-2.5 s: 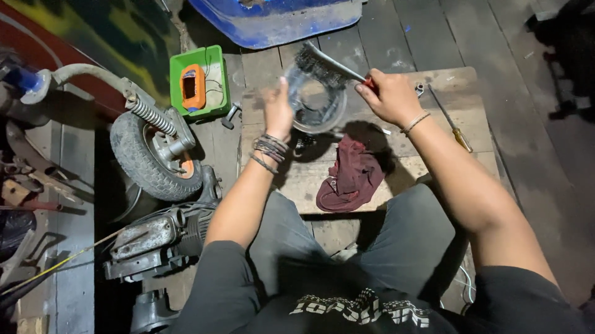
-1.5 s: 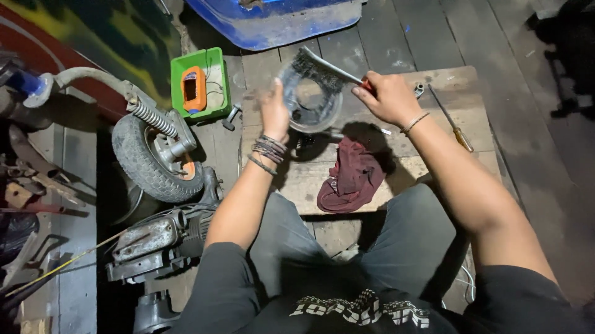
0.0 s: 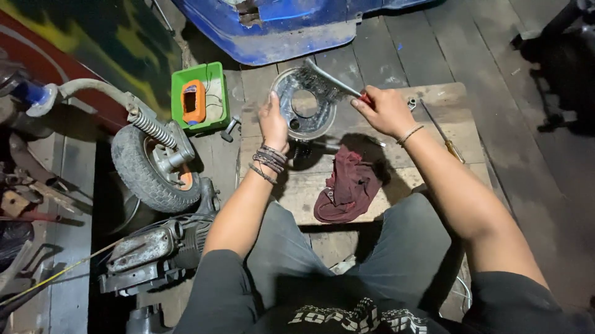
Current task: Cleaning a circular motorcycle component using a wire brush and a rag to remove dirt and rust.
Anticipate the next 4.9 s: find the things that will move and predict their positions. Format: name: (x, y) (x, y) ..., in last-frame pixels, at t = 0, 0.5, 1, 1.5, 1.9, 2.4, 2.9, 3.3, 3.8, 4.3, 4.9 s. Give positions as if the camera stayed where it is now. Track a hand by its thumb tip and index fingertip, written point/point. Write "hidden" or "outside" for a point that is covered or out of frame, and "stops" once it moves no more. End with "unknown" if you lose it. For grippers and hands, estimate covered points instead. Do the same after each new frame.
round metal brake backing plate: (304, 104) (317, 111) (317, 109) (303, 103) (315, 110) (315, 110) (316, 111) (315, 110) (306, 104) (321, 116) (329, 117)
left hand: (273, 89)/(289, 93) (288, 88)/(301, 97) (291, 99)/(303, 113) (272, 94)/(288, 103) (290, 99)/(303, 109) (288, 98)/(301, 110) (279, 100)/(292, 106) (286, 93)/(297, 100) (276, 95)/(289, 105) (297, 110)/(302, 111) (305, 99)/(316, 109)

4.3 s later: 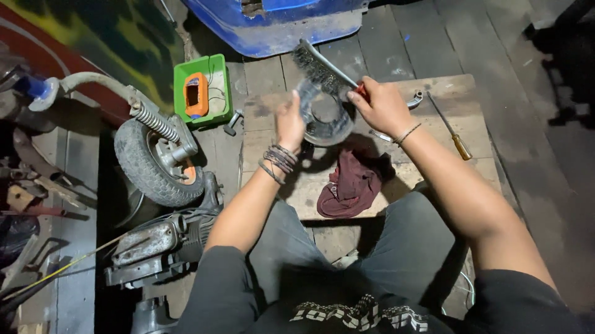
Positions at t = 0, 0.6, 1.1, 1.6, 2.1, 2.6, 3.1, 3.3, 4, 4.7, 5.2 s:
round metal brake backing plate: (324, 110) (332, 112) (336, 117) (338, 92) (307, 97) (321, 115) (309, 109) (327, 121) (314, 114) (311, 110) (315, 114)
wire brush with red handle: (333, 71) (334, 70) (366, 45) (398, 39) (342, 73) (338, 82) (347, 84) (339, 90) (345, 84) (346, 83) (341, 85)
left hand: (299, 104)/(304, 105) (308, 93)/(319, 103) (315, 94)/(321, 95) (303, 88)/(308, 83) (273, 86)/(286, 90) (272, 82)/(283, 89) (261, 87)/(260, 76) (279, 88)/(292, 86) (265, 87)/(269, 81) (257, 87)/(264, 81) (280, 88)/(297, 85)
right hand: (350, 95)/(361, 96) (351, 92)/(364, 94) (359, 91)/(368, 84) (370, 75)/(384, 73) (355, 97)/(370, 102) (358, 95)/(372, 96) (366, 95)/(377, 93) (357, 101)/(367, 96) (361, 99)/(372, 97) (364, 96)/(374, 97) (358, 99)/(367, 98)

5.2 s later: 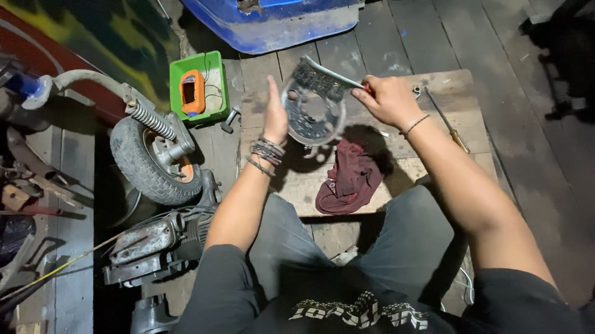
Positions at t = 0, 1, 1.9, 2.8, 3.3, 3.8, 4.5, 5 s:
round metal brake backing plate: (313, 109) (319, 112) (328, 116) (329, 119) (325, 116) (320, 113) (316, 109) (313, 106)
left hand: (277, 82)/(295, 80) (279, 81)/(296, 82) (279, 80)/(309, 93) (292, 82)/(312, 84) (277, 75)/(310, 100) (280, 85)/(283, 78) (256, 78)/(292, 89) (258, 78)/(288, 73)

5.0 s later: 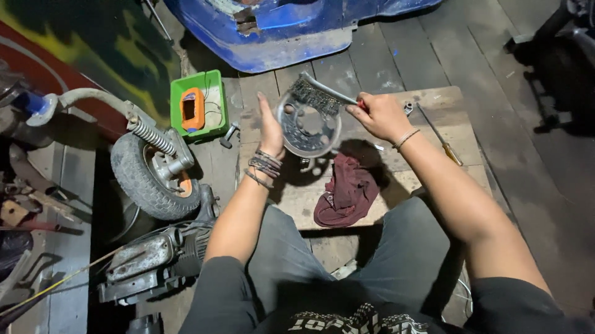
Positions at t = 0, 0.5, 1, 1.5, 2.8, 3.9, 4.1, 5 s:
round metal brake backing plate: (310, 122) (312, 126) (307, 121) (307, 122) (324, 133) (322, 131) (306, 121) (315, 127)
left hand: (258, 95)/(286, 90) (264, 94)/(290, 95) (254, 92)/(288, 94) (255, 93)/(292, 108) (274, 93)/(312, 117) (279, 96)/(303, 104) (269, 96)/(297, 102) (267, 94)/(300, 103)

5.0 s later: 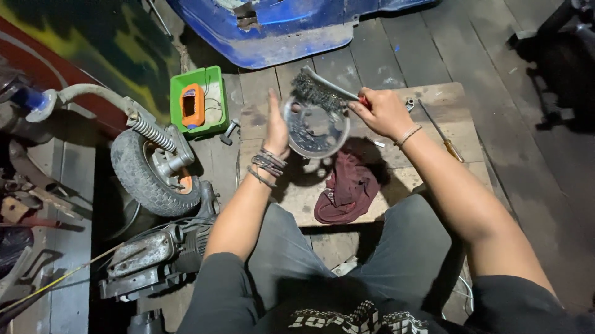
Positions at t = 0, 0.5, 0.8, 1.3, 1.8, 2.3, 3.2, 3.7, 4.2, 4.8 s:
left hand: (268, 90)/(301, 100) (254, 85)/(290, 95) (293, 96)/(310, 97) (280, 92)/(310, 96) (272, 93)/(303, 103) (268, 93)/(300, 94) (276, 99)/(290, 96) (282, 93)/(308, 105) (275, 90)/(305, 108) (263, 88)/(298, 89)

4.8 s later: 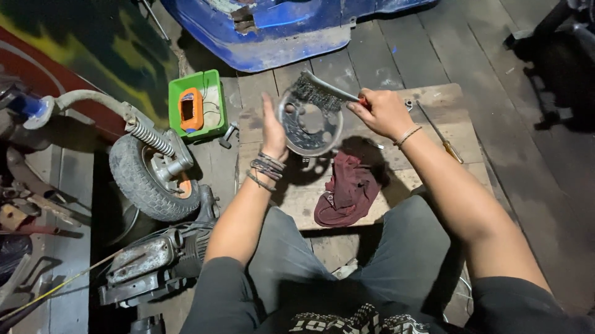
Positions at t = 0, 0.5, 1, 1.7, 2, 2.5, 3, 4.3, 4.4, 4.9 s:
round metal brake backing plate: (311, 120) (312, 122) (322, 127) (301, 117) (319, 128) (299, 117) (305, 119) (294, 108) (296, 107) (320, 119)
wire brush with red handle: (337, 93) (336, 94) (336, 92) (338, 94) (328, 95) (332, 94) (335, 93) (342, 86) (347, 80) (350, 70)
left hand: (261, 91)/(296, 92) (258, 94)/(291, 95) (276, 96)/(307, 105) (247, 98)/(260, 94) (278, 96)/(303, 103) (241, 97)/(264, 95) (248, 94)/(281, 105) (234, 101)/(256, 95) (236, 102)/(263, 97) (261, 103)/(283, 100)
right hand: (351, 106)/(362, 106) (350, 107)/(361, 106) (350, 106)/(361, 107) (350, 106)/(363, 108) (343, 109)/(355, 108) (347, 108)/(359, 108) (348, 108)/(360, 108) (354, 99)/(369, 107) (359, 95)/(373, 105) (355, 93)/(371, 102)

